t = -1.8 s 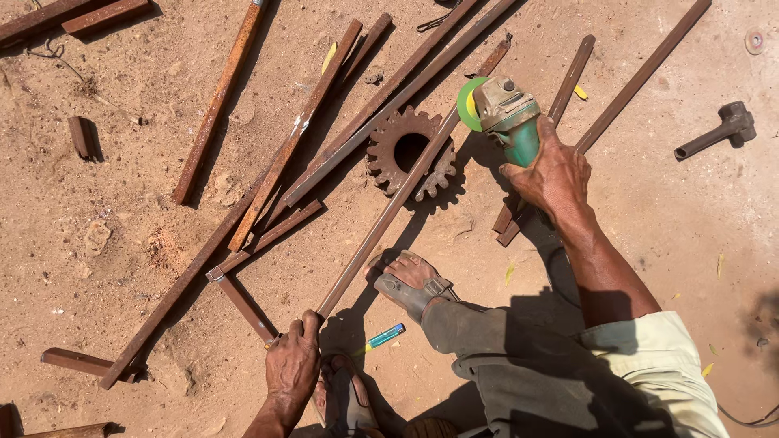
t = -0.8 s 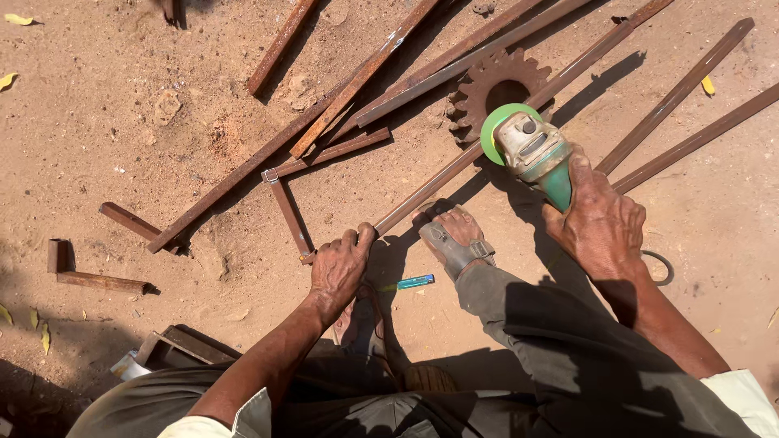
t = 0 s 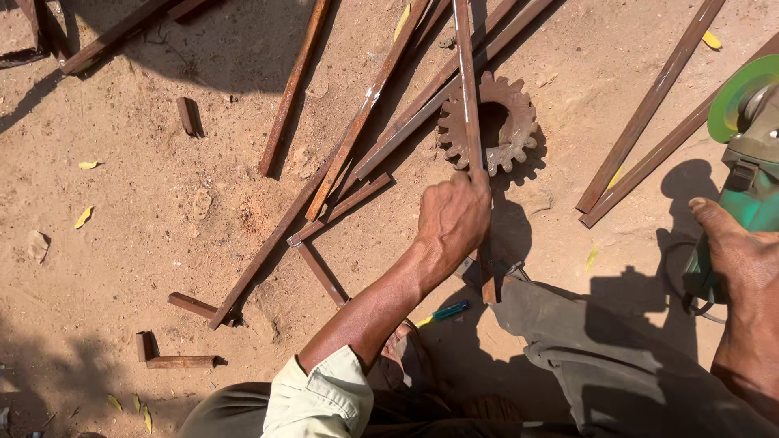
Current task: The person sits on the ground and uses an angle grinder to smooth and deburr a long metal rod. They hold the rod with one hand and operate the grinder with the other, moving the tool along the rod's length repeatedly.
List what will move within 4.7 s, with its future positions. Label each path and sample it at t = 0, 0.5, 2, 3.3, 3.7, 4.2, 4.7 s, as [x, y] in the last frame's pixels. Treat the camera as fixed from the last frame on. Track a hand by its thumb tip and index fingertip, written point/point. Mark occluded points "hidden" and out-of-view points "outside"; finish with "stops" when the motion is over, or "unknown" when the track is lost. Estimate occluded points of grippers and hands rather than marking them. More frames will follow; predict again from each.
left hand: [484, 190]/[470, 172] outside [325, 242]/[326, 221] [323, 256]/[331, 226] [319, 260]/[329, 223] [319, 262]/[334, 227] [332, 257]/[343, 224]
right hand: [698, 215]/[710, 223] [705, 269]/[697, 267] [641, 268]/[675, 244] [550, 194]/[583, 154] [542, 199]/[580, 158] [554, 208]/[590, 167] [562, 204]/[602, 166]

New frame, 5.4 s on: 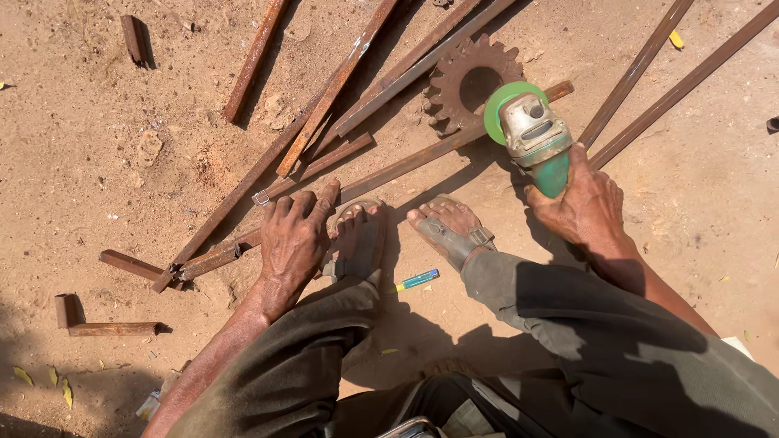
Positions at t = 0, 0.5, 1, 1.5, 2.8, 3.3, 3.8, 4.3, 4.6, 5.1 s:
left hand: [335, 233]/[332, 183] [313, 228]/[329, 185] [309, 225]/[323, 189] [292, 239]/[303, 199] [293, 233]/[297, 195] [294, 232]/[293, 206] [301, 233]/[296, 214] [290, 239]/[285, 224] [292, 236]/[287, 224] [287, 243]/[284, 221]
right hand: [526, 193]/[563, 150] [523, 198]/[554, 159] [500, 214]/[524, 171] [568, 182]/[615, 140] [553, 186]/[578, 137] [548, 195]/[579, 150] [521, 204]/[548, 164] [533, 211]/[562, 171] [540, 220]/[559, 171] [556, 212]/[576, 168]

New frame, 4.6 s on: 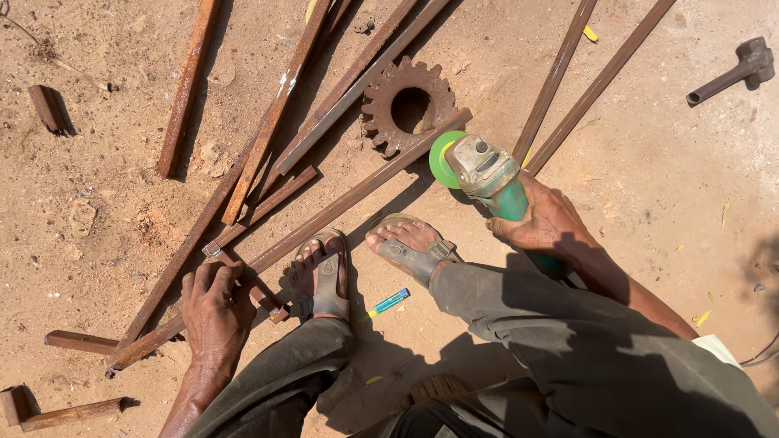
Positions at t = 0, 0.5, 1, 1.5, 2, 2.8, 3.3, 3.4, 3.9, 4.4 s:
left hand: [250, 283]/[241, 270] [245, 290]/[238, 268] [247, 289]/[227, 259] [234, 270]/[228, 262] [233, 259]/[223, 250] [229, 256]/[222, 250] [234, 257]/[227, 252] [234, 255]/[228, 251] [238, 254]/[230, 252] [241, 255]/[233, 254]
right hand: [493, 225]/[503, 174] [505, 216]/[517, 170] [570, 242]/[552, 205] [539, 235]/[529, 209] [526, 197]/[516, 178] [524, 193]/[514, 166] [526, 193]/[516, 165] [526, 193]/[517, 164] [525, 189]/[515, 156] [523, 185]/[516, 157]

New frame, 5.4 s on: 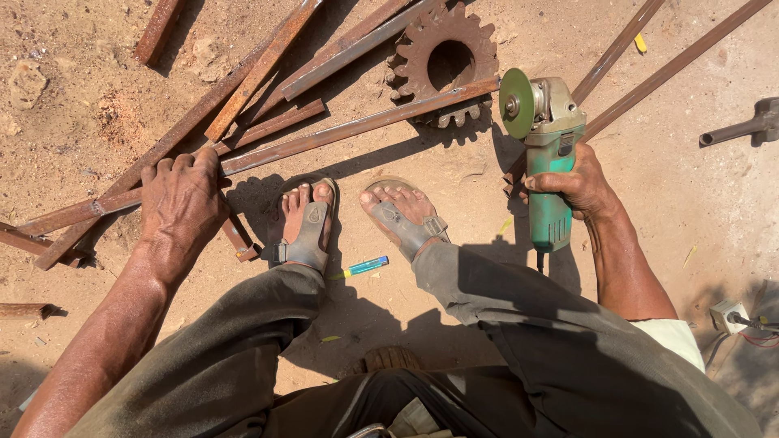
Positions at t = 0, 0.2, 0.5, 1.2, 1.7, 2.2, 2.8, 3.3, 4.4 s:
left hand: [218, 181]/[209, 175] [219, 183]/[209, 174] [220, 182]/[210, 175] [221, 177]/[208, 173] [224, 178]/[208, 170] [218, 179]/[210, 171] [221, 177]/[211, 167] [224, 178]/[211, 156] [232, 168]/[221, 163]
right hand: [535, 185]/[532, 151] [536, 184]/[533, 151] [535, 180]/[533, 146] [534, 177]/[535, 141] [533, 176]/[532, 147] [534, 172]/[532, 144] [537, 165]/[538, 133] [540, 156]/[542, 128] [538, 150]/[541, 122]

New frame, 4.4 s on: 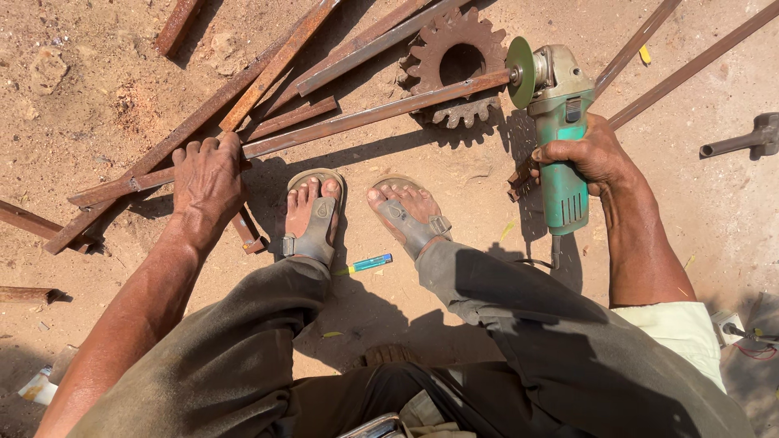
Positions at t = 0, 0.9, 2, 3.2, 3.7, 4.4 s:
left hand: [243, 161]/[232, 156] [239, 176]/[241, 150] [267, 183]/[271, 158] [276, 184]/[260, 178] [276, 183]/[261, 180] [282, 194]/[252, 192]
right hand: [544, 154]/[548, 127] [537, 165]/[545, 138] [530, 201]/[535, 174] [551, 175]/[553, 142] [550, 177]/[554, 146] [548, 208]/[550, 181]

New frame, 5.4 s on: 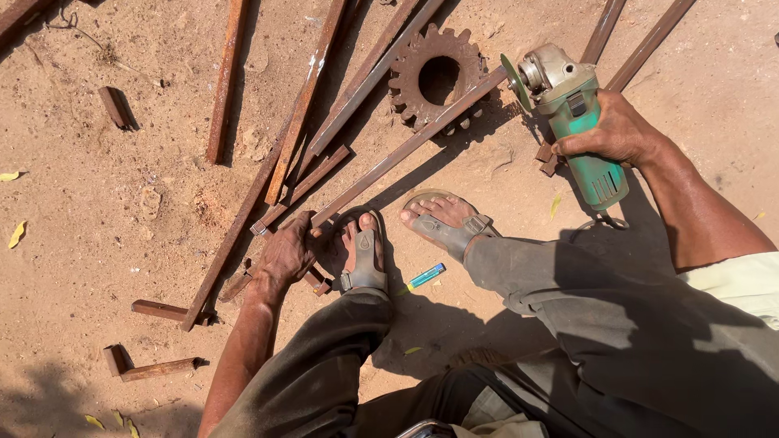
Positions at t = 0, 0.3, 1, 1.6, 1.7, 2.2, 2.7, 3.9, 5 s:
left hand: [322, 221]/[315, 211] [322, 224]/[317, 216] [310, 228]/[315, 220] [332, 224]/[321, 233] [336, 227]/[331, 243] [320, 231]/[326, 204] [320, 203]/[321, 201] [324, 215]/[320, 215] [335, 224]/[326, 216]
right hand: [550, 155]/[555, 117] [553, 155]/[554, 118] [550, 150]/[554, 108] [567, 171]/[566, 144] [571, 182]/[568, 158] [556, 185]/[558, 156] [540, 147]/[543, 110] [568, 115]/[570, 81] [576, 116]/[578, 77]

